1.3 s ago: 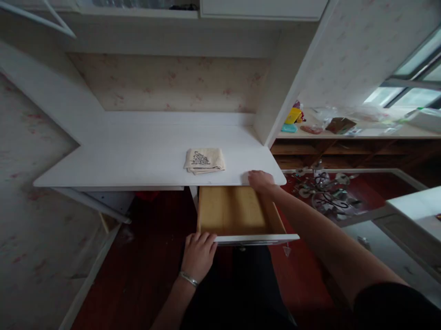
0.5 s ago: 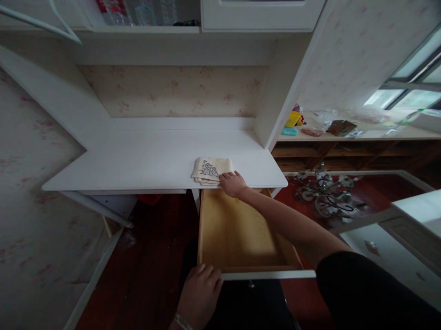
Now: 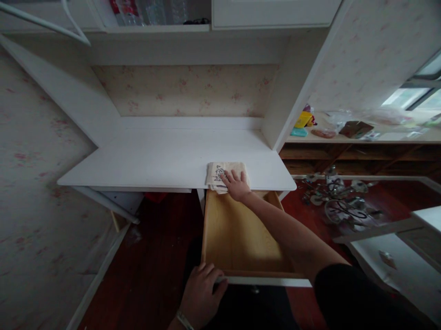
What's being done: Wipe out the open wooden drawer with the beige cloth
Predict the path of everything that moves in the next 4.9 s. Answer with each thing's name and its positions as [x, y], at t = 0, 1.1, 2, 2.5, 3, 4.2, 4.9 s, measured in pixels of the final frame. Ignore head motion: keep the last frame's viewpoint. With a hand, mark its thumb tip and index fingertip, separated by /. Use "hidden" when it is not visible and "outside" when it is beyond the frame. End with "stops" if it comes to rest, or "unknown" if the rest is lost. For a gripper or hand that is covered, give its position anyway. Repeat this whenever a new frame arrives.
beige printed cloth: [226, 177] [250, 207] [237, 240] [224, 211] [251, 208] [224, 221] [254, 209]
right hand: [230, 186]/[221, 174] [254, 221]/[245, 207] [238, 261]/[232, 246] [217, 226]/[215, 212] [250, 217]/[245, 205] [216, 229]/[213, 215] [253, 219]/[248, 205]

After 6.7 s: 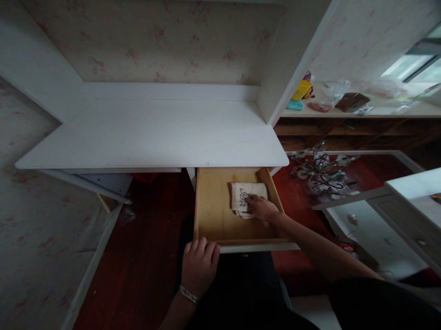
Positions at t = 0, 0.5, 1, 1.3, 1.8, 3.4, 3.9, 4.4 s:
beige printed cloth: [248, 199] [239, 216] [225, 197] [216, 185] [216, 186] [250, 230] [206, 211] [208, 191]
right hand: [251, 211]/[245, 201] [243, 229]/[234, 220] unknown

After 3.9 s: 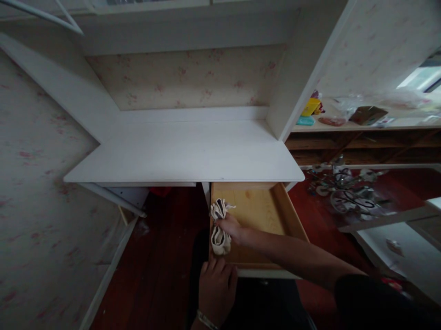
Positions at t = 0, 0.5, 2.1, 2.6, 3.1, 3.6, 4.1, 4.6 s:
beige printed cloth: [221, 226] [223, 205] [283, 240] [280, 243] [278, 246] [275, 250] [227, 233] [222, 210]
right hand: [218, 226]/[214, 219] [224, 211]/[221, 206] [286, 237]/[284, 237] unknown

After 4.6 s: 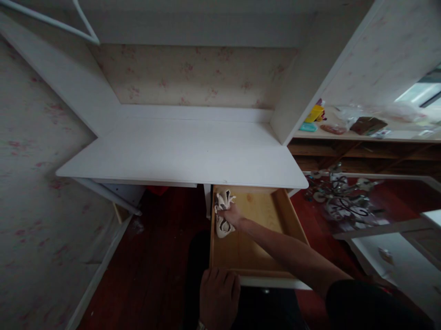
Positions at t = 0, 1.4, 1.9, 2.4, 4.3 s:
beige printed cloth: [225, 214] [282, 259] [233, 246] hidden [227, 242]
right hand: [219, 214]/[220, 210] [296, 268]/[288, 267] [235, 251]/[229, 247] unknown

